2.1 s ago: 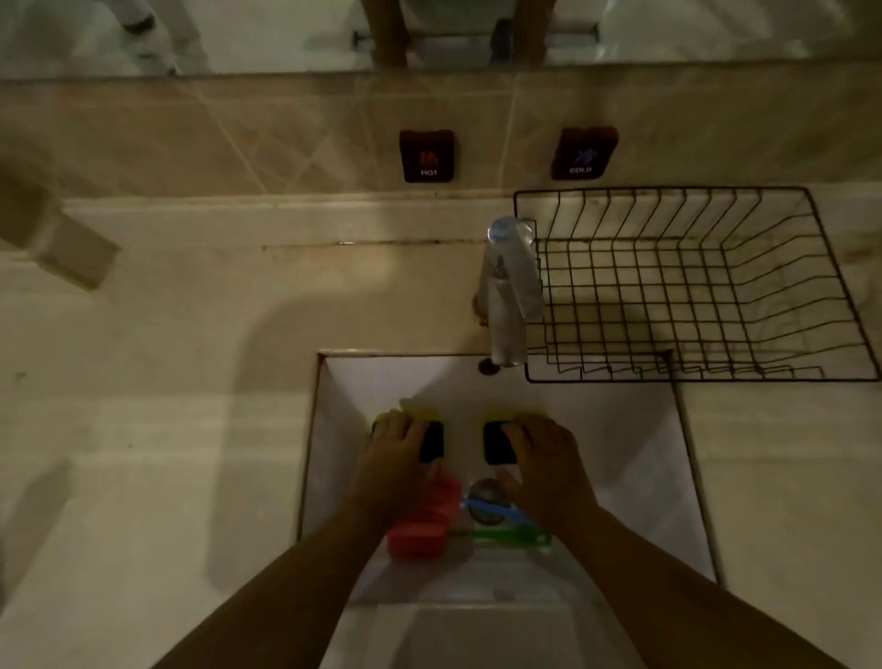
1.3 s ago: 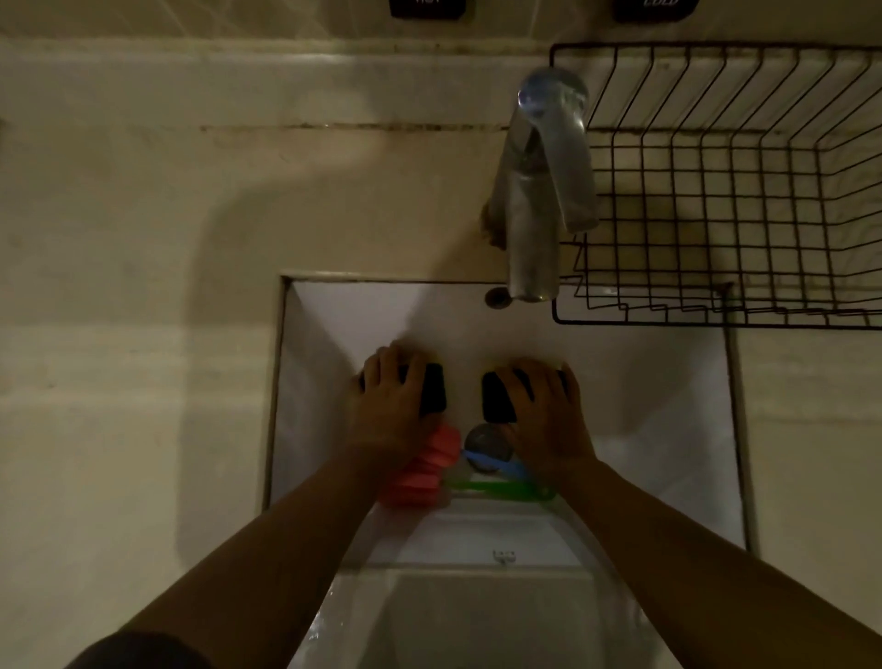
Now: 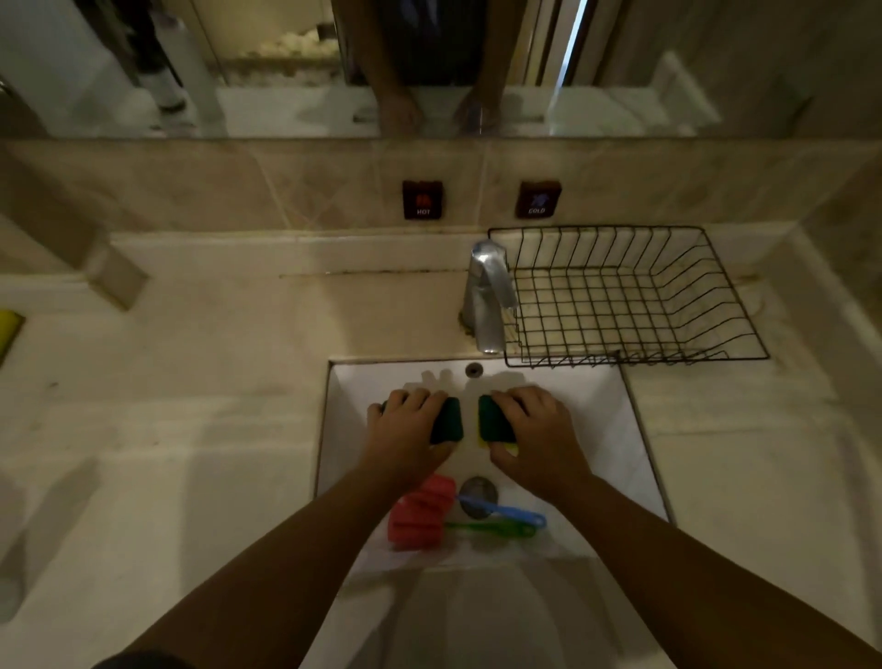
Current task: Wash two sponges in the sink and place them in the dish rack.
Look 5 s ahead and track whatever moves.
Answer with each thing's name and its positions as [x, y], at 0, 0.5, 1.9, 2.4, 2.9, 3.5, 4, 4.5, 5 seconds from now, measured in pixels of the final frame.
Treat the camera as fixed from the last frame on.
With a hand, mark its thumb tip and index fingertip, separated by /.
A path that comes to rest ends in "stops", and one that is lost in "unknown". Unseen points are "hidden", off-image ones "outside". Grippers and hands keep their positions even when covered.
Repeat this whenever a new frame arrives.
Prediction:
green and yellow sponge: [425, 421] [430, 395] [556, 331] [567, 323] [555, 300] [540, 293] stops
green and yellow sponge: [514, 419] [526, 397] [631, 337] [630, 320] [606, 299] [595, 287] stops
left hand: [454, 440]/[444, 392] [460, 420]/[456, 364] [600, 353]/[586, 300] [606, 332]/[595, 285] [584, 303]/[576, 273] [561, 297]/[558, 266] [558, 294]/[555, 262] [554, 300]/[550, 268] [562, 291]/[554, 258]
right hand: [491, 446]/[496, 396] [501, 424]/[503, 365] [624, 361]/[618, 302] [626, 334]/[617, 288] [603, 311]/[602, 276] [593, 299]/[593, 270] [586, 289]/[586, 269] [584, 294]/[586, 268] [588, 294]/[591, 263]

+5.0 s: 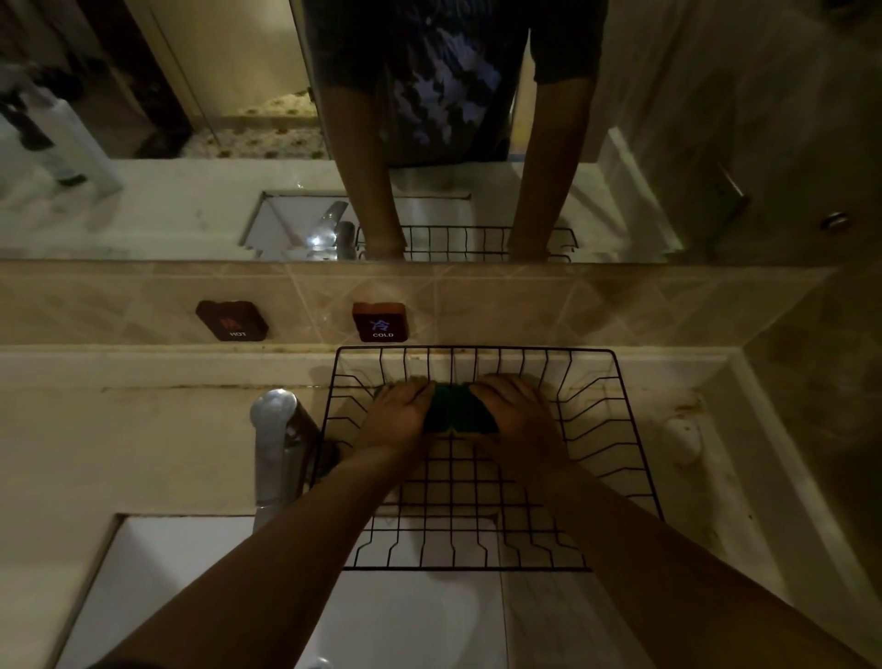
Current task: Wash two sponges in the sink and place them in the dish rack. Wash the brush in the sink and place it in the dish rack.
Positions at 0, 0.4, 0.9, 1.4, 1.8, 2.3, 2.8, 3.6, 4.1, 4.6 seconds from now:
left hand: [437, 422]/[432, 377] [428, 441]/[429, 381] [418, 485]/[419, 436] [386, 530]/[388, 481] [298, 590]/[305, 562] outside/[232, 648] outside outside outside outside
right hand: [464, 431]/[476, 386] [469, 439]/[477, 392] [476, 482]/[479, 451] [449, 531]/[454, 514] [339, 621]/[351, 586] outside/[288, 657] outside outside outside outside

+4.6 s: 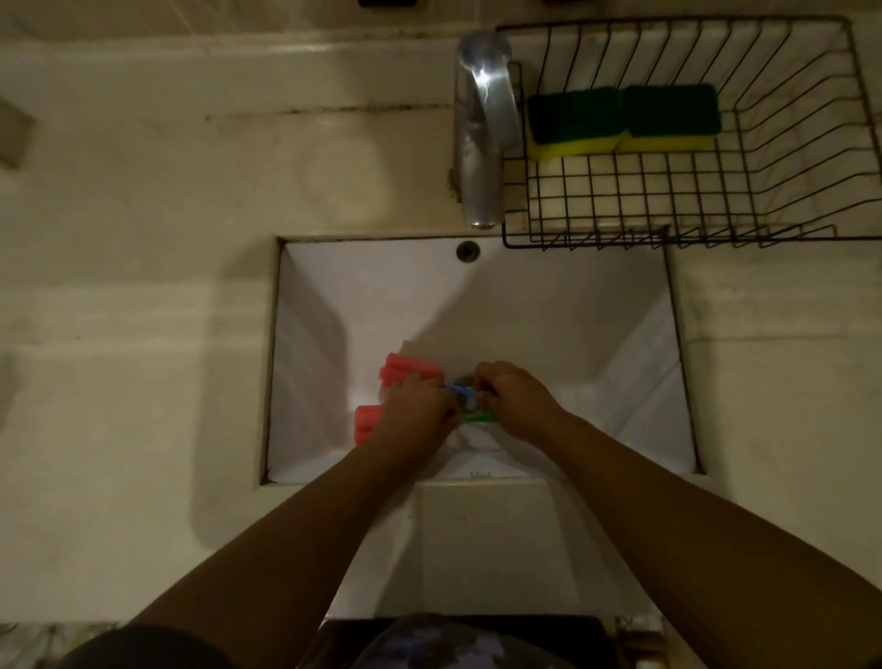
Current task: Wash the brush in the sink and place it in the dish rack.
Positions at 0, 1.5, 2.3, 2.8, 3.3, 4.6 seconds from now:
blue-handled brush with red sponge head: [458, 389] [490, 148] [599, 71] [723, 89] [670, 122] [608, 180]
green-handled brush with red sponge head: [445, 418] [468, 239] [579, 171] [712, 164] [681, 172] [613, 218]
left hand: [461, 414]/[463, 402] [538, 231]/[534, 214] [655, 151]/[644, 151] [778, 143]/[780, 133] [723, 161]/[722, 169] [652, 199]/[646, 207]
right hand: [479, 396]/[480, 394] [532, 151]/[541, 168] [649, 75]/[653, 92] [760, 101]/[771, 112] [698, 130]/[705, 131] [634, 180]/[638, 183]

